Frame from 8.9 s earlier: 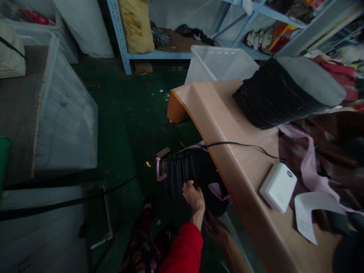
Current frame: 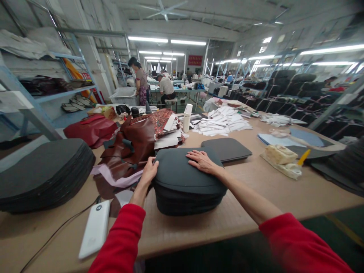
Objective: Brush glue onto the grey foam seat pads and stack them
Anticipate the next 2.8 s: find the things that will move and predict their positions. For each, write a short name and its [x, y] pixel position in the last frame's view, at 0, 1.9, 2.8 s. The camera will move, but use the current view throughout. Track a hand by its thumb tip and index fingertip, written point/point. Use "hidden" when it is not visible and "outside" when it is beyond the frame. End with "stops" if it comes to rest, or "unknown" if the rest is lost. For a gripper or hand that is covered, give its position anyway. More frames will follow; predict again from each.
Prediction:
bunch of dark grey foam pads: [185, 171] [191, 170] [197, 171]
right hand: [189, 161]/[186, 156] [222, 175]/[221, 166] [222, 171]/[224, 163]

